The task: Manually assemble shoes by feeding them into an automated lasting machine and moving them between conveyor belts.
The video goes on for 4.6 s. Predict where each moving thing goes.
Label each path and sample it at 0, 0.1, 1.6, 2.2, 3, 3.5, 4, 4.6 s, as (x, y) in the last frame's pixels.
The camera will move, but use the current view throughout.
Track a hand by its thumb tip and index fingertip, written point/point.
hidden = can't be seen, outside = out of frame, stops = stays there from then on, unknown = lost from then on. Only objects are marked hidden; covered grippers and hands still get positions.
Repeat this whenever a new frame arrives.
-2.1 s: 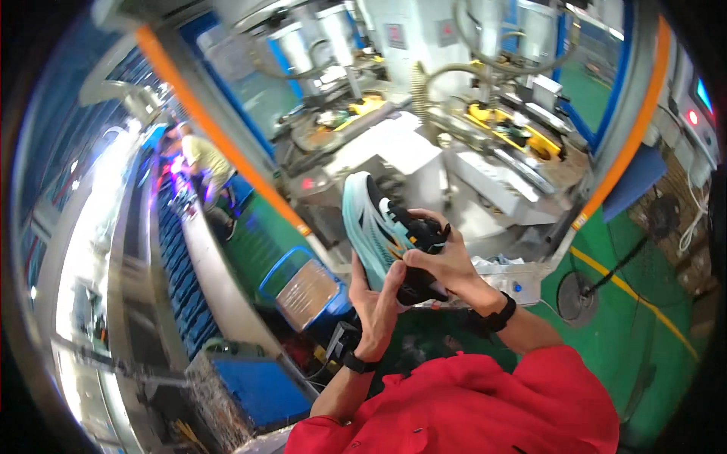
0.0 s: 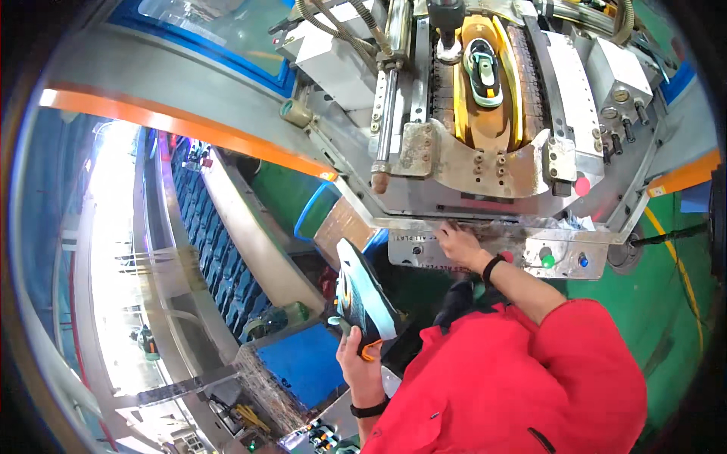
black and mint sneaker: (361, 301) (362, 303) (359, 441) (332, 452) hidden hidden hidden hidden
black and mint sneaker: hidden hidden hidden (212, 453) outside (293, 401) (617, 155) (529, 63)
black and mint sneaker: hidden hidden hidden hidden hidden (442, 276) (491, 74) (467, 114)
left hand: (349, 329)/(352, 323) (354, 332)/(356, 325) (370, 432)/(373, 430) (339, 437)/(342, 446) outside/(267, 433) (334, 360)/(318, 314) (492, 85)/(468, 82) (464, 145)/(466, 137)

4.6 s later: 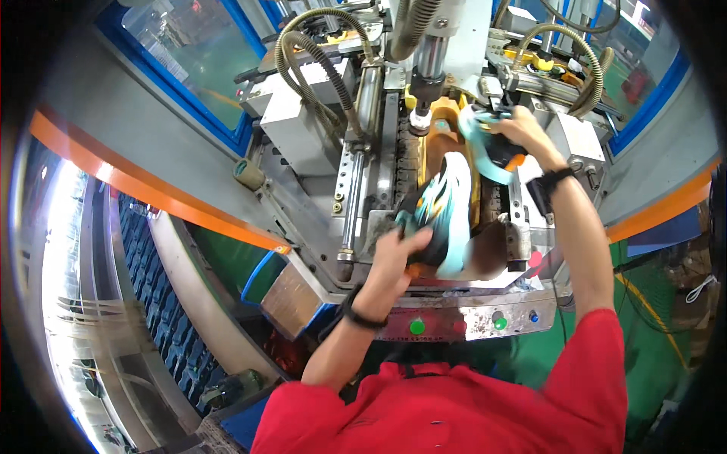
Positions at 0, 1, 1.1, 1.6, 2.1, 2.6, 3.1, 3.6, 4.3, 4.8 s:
black and mint sneaker: (491, 142) (433, 204) (433, 204) hidden hidden hidden hidden hidden hidden hidden
black and mint sneaker: (441, 216) outside outside outside outside hidden hidden hidden hidden hidden
black and mint sneaker: hidden hidden hidden hidden outside hidden (299, 450) (568, 267) (575, 155) (445, 156)
black and mint sneaker: hidden hidden hidden hidden hidden hidden hidden hidden (455, 160) (316, 339)
left hand: (428, 234)/(428, 223) (367, 453)/(367, 449) outside outside outside outside (321, 451)/(309, 429) (510, 246)/(493, 229) (452, 164)/(448, 163) (311, 384)/(305, 363)
right hand: (495, 129)/(508, 124) (385, 297)/(379, 294) (344, 301)/(336, 298) outside/(127, 452) unknown

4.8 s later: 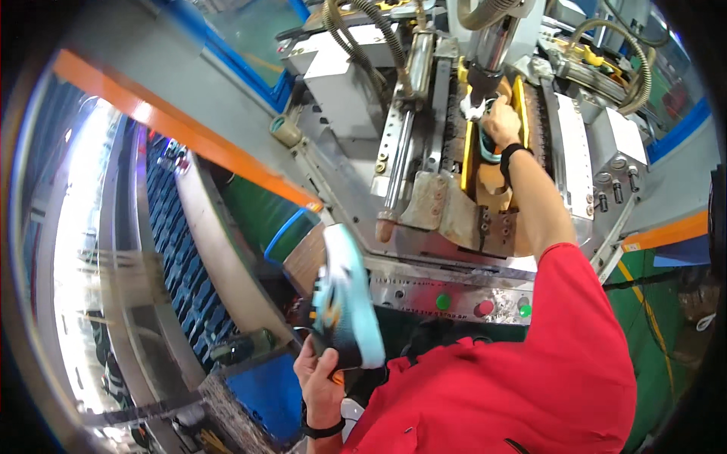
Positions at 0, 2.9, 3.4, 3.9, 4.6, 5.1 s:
black and mint sneaker: (344, 301) outside outside hidden hidden hidden
black and mint sneaker: hidden hidden outside (215, 427) (597, 220) (566, 128)
black and mint sneaker: hidden hidden hidden outside (527, 143) (506, 167)
left hand: (332, 348)/(328, 325) (341, 450)/outside outside outside/(218, 431) (501, 150)/(478, 148) (493, 177)/(491, 172)

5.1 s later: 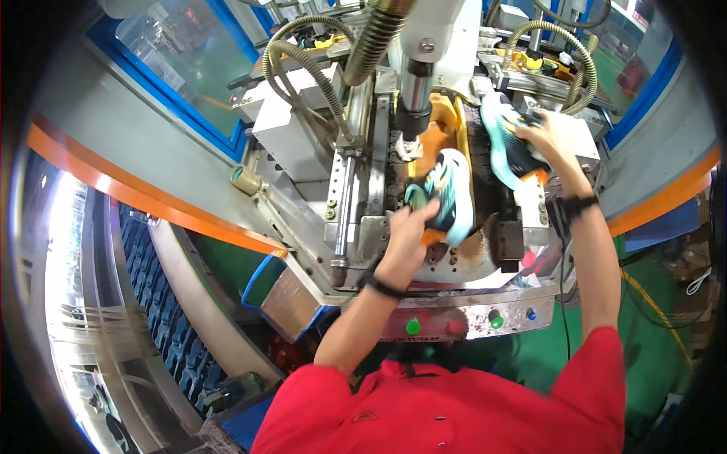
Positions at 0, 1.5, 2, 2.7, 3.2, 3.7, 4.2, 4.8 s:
black and mint sneaker: (513, 138) (442, 158) (442, 158) hidden hidden hidden hidden hidden
black and mint sneaker: (443, 199) (326, 390) outside outside outside hidden hidden hidden
black and mint sneaker: hidden hidden hidden hidden outside hidden outside (514, 303)
left hand: (440, 204)/(439, 198) (310, 392)/(312, 380) (334, 433)/(328, 425) outside outside outside outside (436, 273)/(418, 245)
right hand: (522, 133)/(535, 124) (430, 3)/outside unknown

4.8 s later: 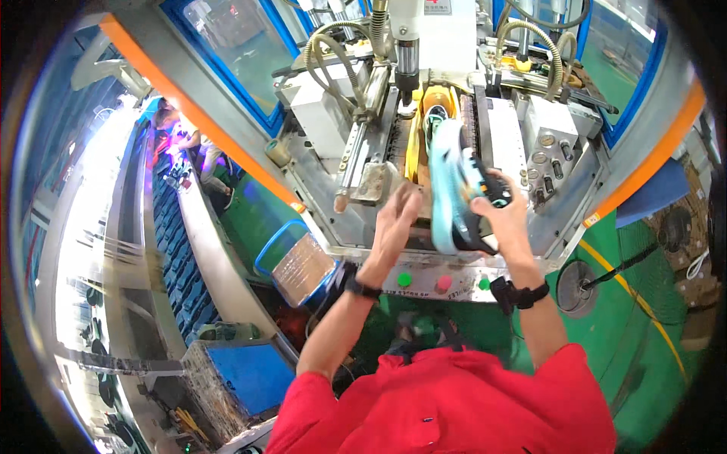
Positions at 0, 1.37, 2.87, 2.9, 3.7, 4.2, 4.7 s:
black and mint sneaker: (436, 120) (291, 315) outside outside hidden hidden hidden
black and mint sneaker: hidden hidden hidden hidden hidden (516, 136) (454, 124)
black and mint sneaker: (463, 191) (409, 142) hidden hidden hidden hidden hidden
black and mint sneaker: hidden hidden (119, 417) (127, 422) (183, 419) (438, 232) (558, 196)
left hand: (415, 198)/(406, 187) (317, 342)/(315, 337) outside outside (194, 408)/(203, 389) (439, 271)/(402, 229) (475, 139)/(449, 132)
right hand: (474, 203)/(487, 175) (398, 203)/(394, 194) (118, 404)/(113, 406) (118, 404)/(113, 406) (180, 388)/(144, 388) (452, 243)/(463, 207) (570, 203)/(584, 184)

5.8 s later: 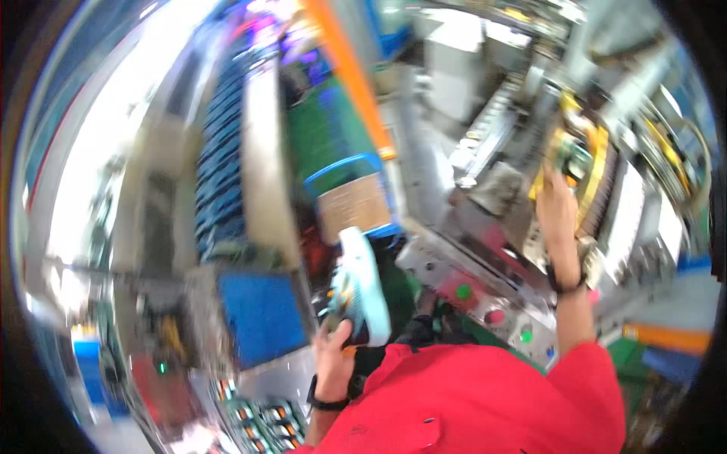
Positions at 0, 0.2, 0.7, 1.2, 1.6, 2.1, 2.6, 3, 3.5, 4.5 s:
black and mint sneaker: (356, 289) (361, 327) (294, 402) (234, 411) (231, 402) hidden hidden hidden hidden hidden
black and mint sneaker: hidden hidden hidden hidden hidden hidden hidden (653, 294) (599, 174) (370, 269)
black and mint sneaker: hidden hidden hidden hidden (114, 347) (103, 352) (196, 357) (501, 287) (639, 295) (575, 168)
left hand: (345, 323)/(343, 310) (367, 339)/(373, 327) (313, 396)/(319, 390) (246, 403)/(250, 400) (244, 392)/(243, 400) (251, 400)/(248, 398) (186, 361)/(219, 344) (479, 313)/(482, 277) (602, 195)/(581, 171) (345, 307)/(340, 289)
right hand: (538, 188)/(546, 171) (468, 263)/(467, 258) (367, 215)/(358, 206) (106, 353)/(103, 369) (111, 347)/(103, 342) (85, 348)/(85, 342) (143, 309)/(140, 287) (501, 326)/(544, 280) (640, 315)/(657, 304) (576, 157)/(587, 144)

